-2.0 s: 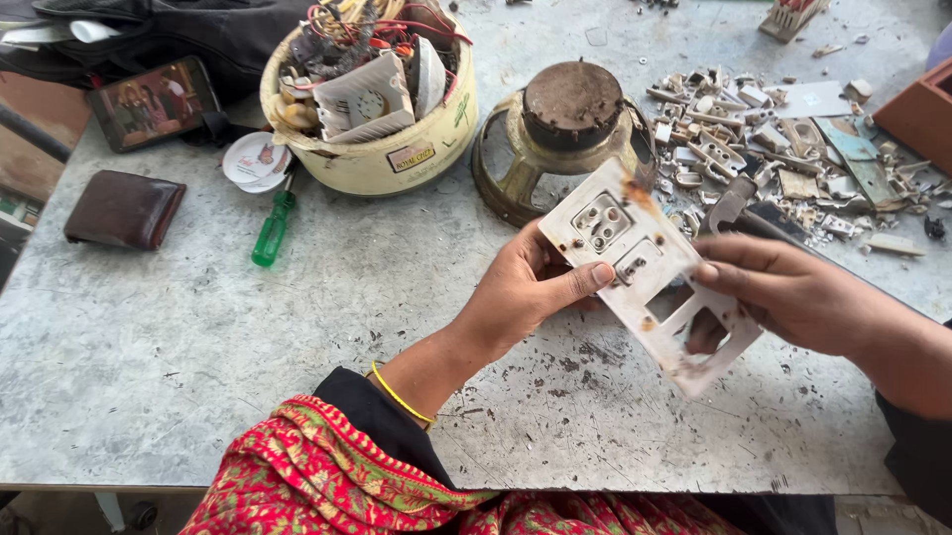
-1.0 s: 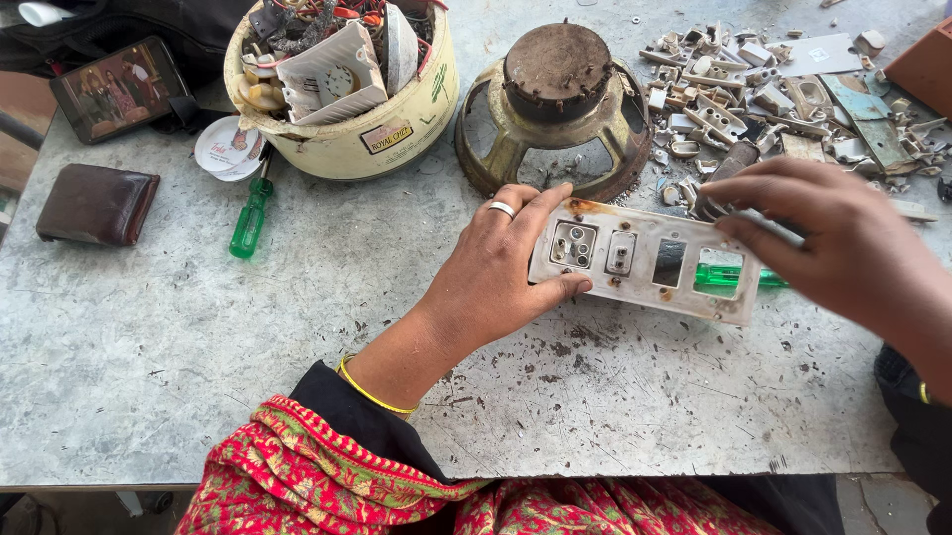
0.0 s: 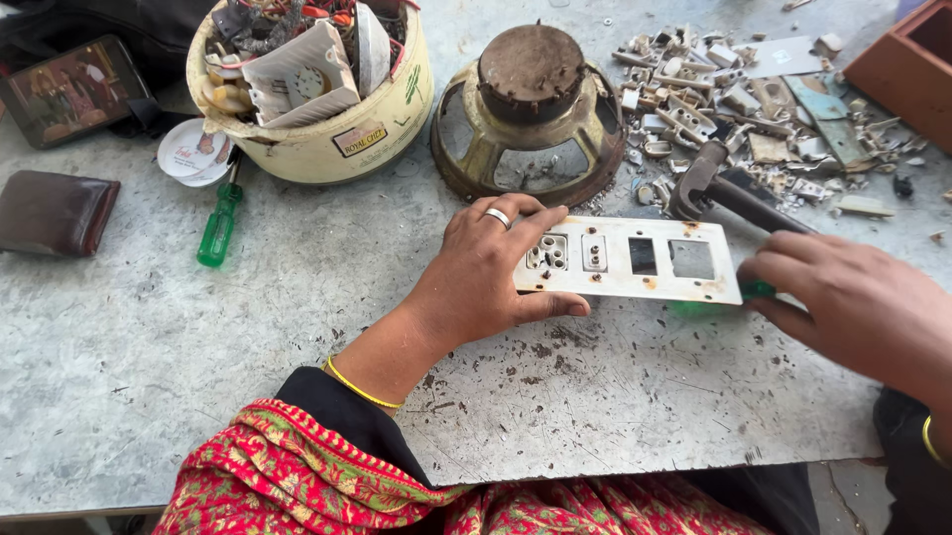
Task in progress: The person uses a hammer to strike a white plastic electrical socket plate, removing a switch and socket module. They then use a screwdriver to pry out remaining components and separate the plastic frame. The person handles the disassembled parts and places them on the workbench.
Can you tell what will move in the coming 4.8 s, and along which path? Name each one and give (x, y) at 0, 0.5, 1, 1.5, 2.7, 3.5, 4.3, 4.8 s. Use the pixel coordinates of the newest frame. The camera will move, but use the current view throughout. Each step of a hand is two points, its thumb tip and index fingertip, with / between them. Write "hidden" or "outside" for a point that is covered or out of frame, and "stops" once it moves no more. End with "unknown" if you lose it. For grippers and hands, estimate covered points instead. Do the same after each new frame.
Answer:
white plastic socket plate: (622, 259) (622, 241) (622, 235) (591, 286) (590, 280) (577, 300) (610, 206) (608, 204)
dark claw hammer: (766, 217) (766, 217) (795, 233) (822, 204) (653, 267) (748, 268) (877, 305) (684, 337)
long green-handled screwdriver: (744, 293) (903, 189) (847, 215) stops
left hand: (581, 318)/(559, 213) (559, 302)/(568, 225) (544, 283)/(558, 243) (515, 255)/(540, 232) (504, 245)/(534, 230) (526, 247)/(533, 180) (528, 222)/(518, 181) (526, 221)/(528, 177)
right hand: (761, 313)/(759, 283) (911, 214)/(912, 207) (776, 243)/(784, 196) (839, 217)/(840, 159) (775, 268)/(756, 223) (772, 283)/(775, 232) (889, 300)/(934, 225) (755, 269)/(755, 215)

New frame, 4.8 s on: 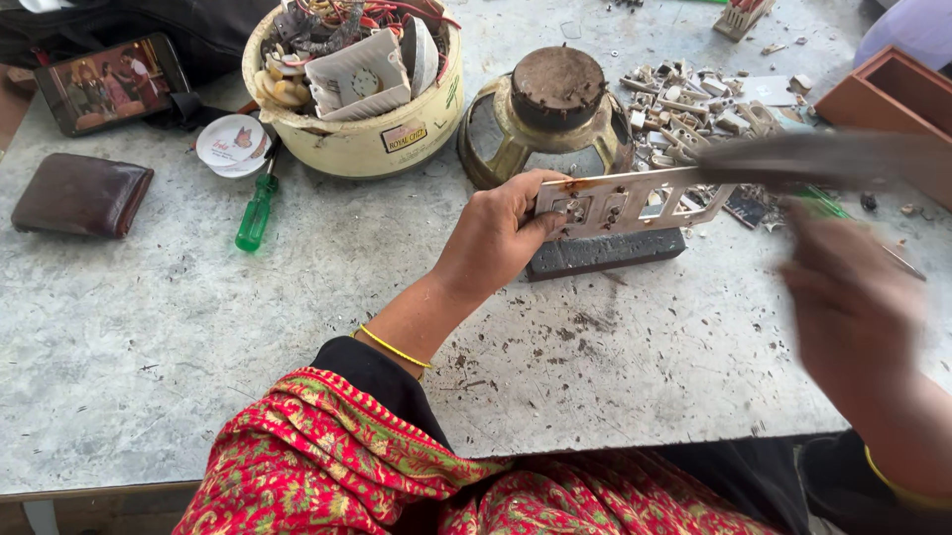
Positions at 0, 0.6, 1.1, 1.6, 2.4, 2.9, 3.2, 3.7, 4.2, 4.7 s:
white plastic socket plate: (635, 204) (638, 205) (618, 216) (623, 218) (621, 194) (617, 207) (626, 232) (629, 232) (638, 226) (630, 199)
dark claw hammer: (815, 201) (734, 225) (797, 247) (804, 244) (700, 265) (731, 224) (714, 252) (712, 209) (771, 159) (795, 163)
left hand: (561, 218)/(564, 180) (566, 220)/(570, 178) (585, 263)/(562, 194) (587, 270)/(563, 183) (587, 266)/(571, 176) (577, 266)/(569, 177) (573, 279)/(575, 186) (574, 279)/(576, 178) (579, 285)/(582, 199) (552, 198)/(556, 219)
right hand: (765, 256)/(765, 210) (732, 274)/(729, 215) (799, 297)/(804, 248) (737, 265)/(729, 236) (724, 296)/(679, 256) (726, 274)/(720, 226) (719, 287)/(703, 242) (708, 264)/(693, 238) (769, 220)/(760, 181) (768, 202)/(811, 118)

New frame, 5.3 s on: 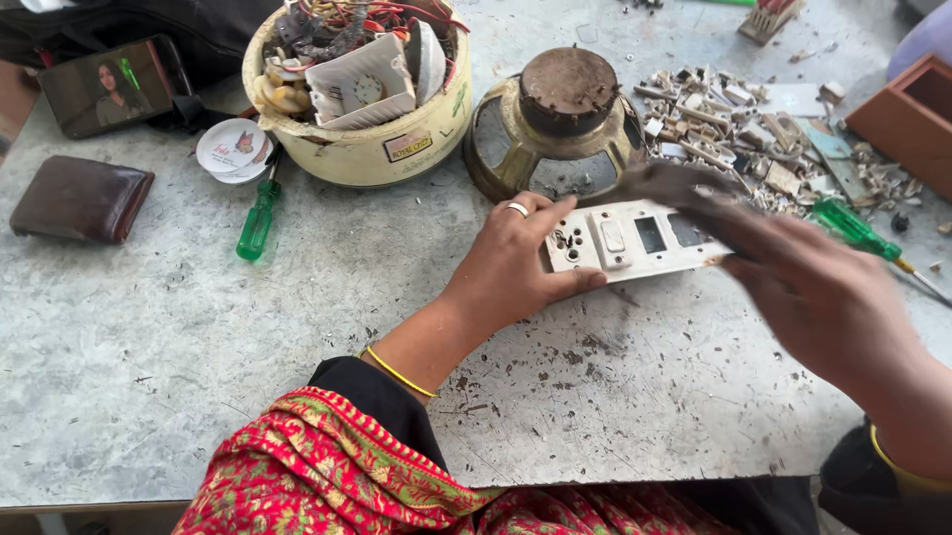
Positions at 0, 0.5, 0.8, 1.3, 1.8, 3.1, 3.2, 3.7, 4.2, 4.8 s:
white plastic socket plate: (634, 239) (639, 242) (634, 246) (637, 246) (637, 240) (628, 166) (596, 139) (581, 132) (577, 150) (600, 158)
dark claw hammer: (726, 223) (802, 202) (701, 258) (740, 219) hidden hidden (784, 129) (744, 189) (686, 231) (724, 198)
left hand: (607, 287)/(566, 199) (602, 301)/(570, 214) (602, 296)/(572, 210) (603, 300)/(579, 209) (603, 293)/(570, 208) (574, 222)/(573, 178) (533, 192)/(559, 169) (509, 167)/(557, 166) (529, 179)/(554, 172) (560, 211)/(560, 175)
right hand: (719, 260)/(721, 207) (704, 268)/(704, 212) (698, 269)/(695, 210) (697, 270)/(694, 208) (695, 277)/(689, 210) unknown

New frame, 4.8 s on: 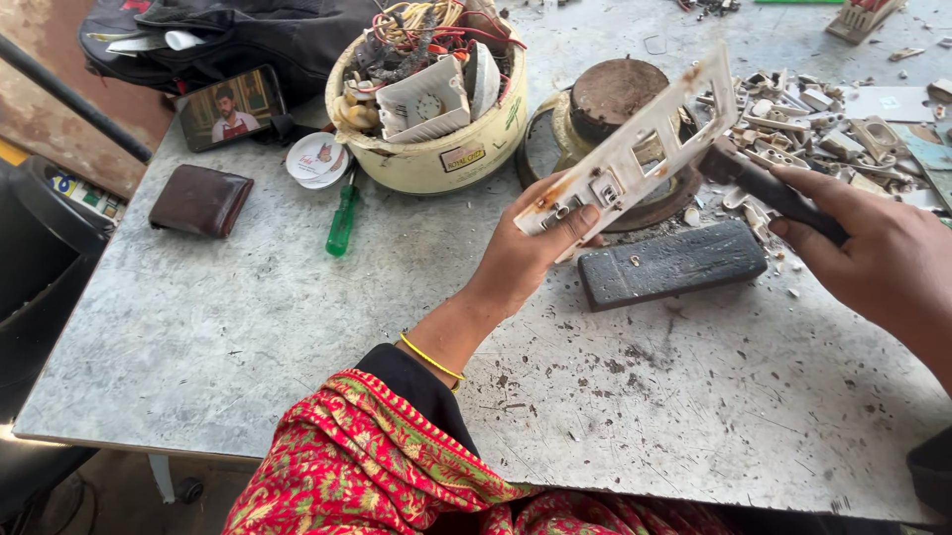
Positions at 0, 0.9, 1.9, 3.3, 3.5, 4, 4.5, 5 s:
white plastic socket plate: (632, 160) (675, 241) (644, 238) (647, 228) (649, 245) (636, 232) (569, 127) (554, 134)
dark claw hammer: (781, 201) (791, 220) (694, 241) hidden (690, 271) (708, 189) (849, 165) (801, 203)
left hand: (589, 213)/(595, 179) (629, 295)/(663, 239) (640, 312)/(607, 192) (628, 302)/(604, 177) (631, 309)/(605, 180) (626, 306)/(596, 173) (550, 202)/(562, 147) (522, 176)/(567, 155)
right hand: (773, 230)/(783, 172) (787, 240)/(775, 187) (766, 298)/(754, 262) (735, 303)/(718, 263) (727, 297)/(708, 257) (777, 216)/(768, 137) (877, 148)/(903, 87) (810, 235)/(814, 188)

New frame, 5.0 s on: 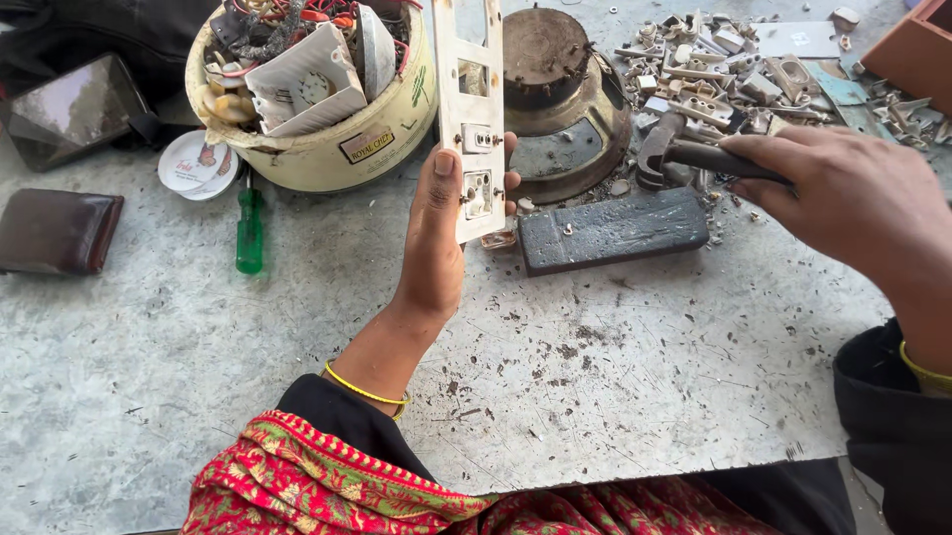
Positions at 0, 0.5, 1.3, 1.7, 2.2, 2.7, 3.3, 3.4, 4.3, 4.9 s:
white plastic socket plate: (473, 107) (478, 113) (464, 113) (492, 105) (506, 102) (520, 103) (561, 115) (590, 153) (606, 264) (605, 263)
dark claw hammer: (736, 163) (665, 181) (665, 181) (665, 181) (665, 181) (665, 181) (665, 181) (665, 181) (703, 256) (791, 134)
dark grey sharpening stone: (613, 232) (599, 238) (613, 228) (614, 233) (615, 249) (608, 247) (622, 260) (628, 267) stops
left hand: (443, 159)/(491, 130) (445, 160)/(486, 127) (435, 161)/(484, 128) (464, 175)/(488, 127) (482, 180)/(498, 127) (495, 186)/(507, 129) (540, 224)/(531, 143) (567, 250)/(548, 160) (583, 321)/(560, 194) (589, 318)/(552, 166)
right hand: (737, 191)/(737, 143) (645, 280)/(610, 232) (671, 192)/(656, 179) (649, 250)/(642, 216) (655, 224)/(640, 215) (623, 295)/(593, 226) (647, 301)/(624, 224) (659, 289)/(644, 215) (722, 254)/(732, 191) (686, 289)/(663, 219)

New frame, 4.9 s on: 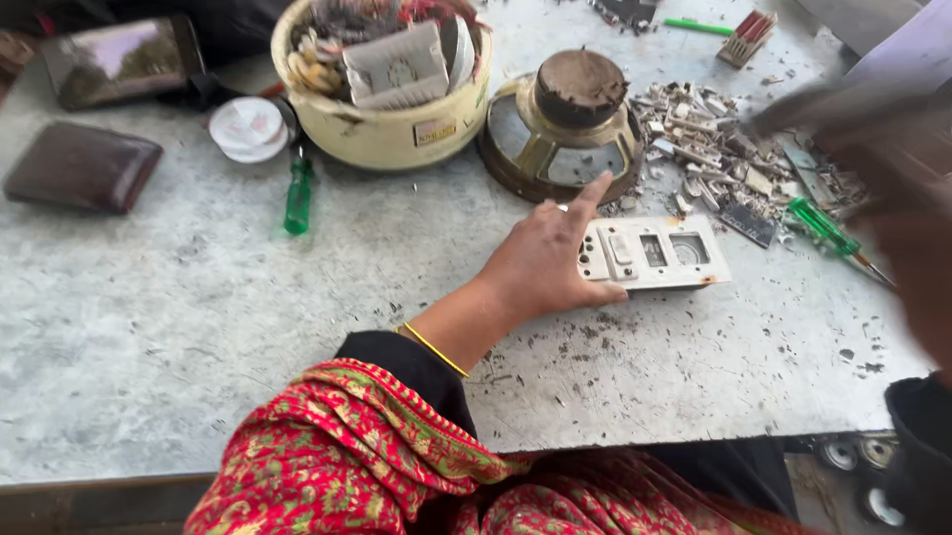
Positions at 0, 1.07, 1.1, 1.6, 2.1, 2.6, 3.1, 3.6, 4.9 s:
white plastic socket plate: (643, 253) (633, 254) (632, 251) (616, 113) (661, 182) (666, 192) (662, 193) (655, 194) (658, 215)
dark claw hammer: (848, 134) (714, 222) (729, 197) (748, 223) (835, 202) stops
left hand: (623, 302)/(603, 166) (610, 314)/(599, 168) (608, 311)/(599, 168) (570, 137)/(612, 146) (633, 204)/(653, 219) (638, 234)/(649, 234) (635, 239)/(646, 237) (636, 242)/(646, 237) (666, 283)/(670, 243)
right hand: (710, 277)/(694, 218) (714, 264)/(692, 217) (728, 245)/(712, 194) (727, 230)/(716, 187) (690, 245)/(704, 213) (687, 247)/(693, 215) (683, 244)/(695, 216) (686, 245)/(695, 216) (685, 259)/(689, 242)

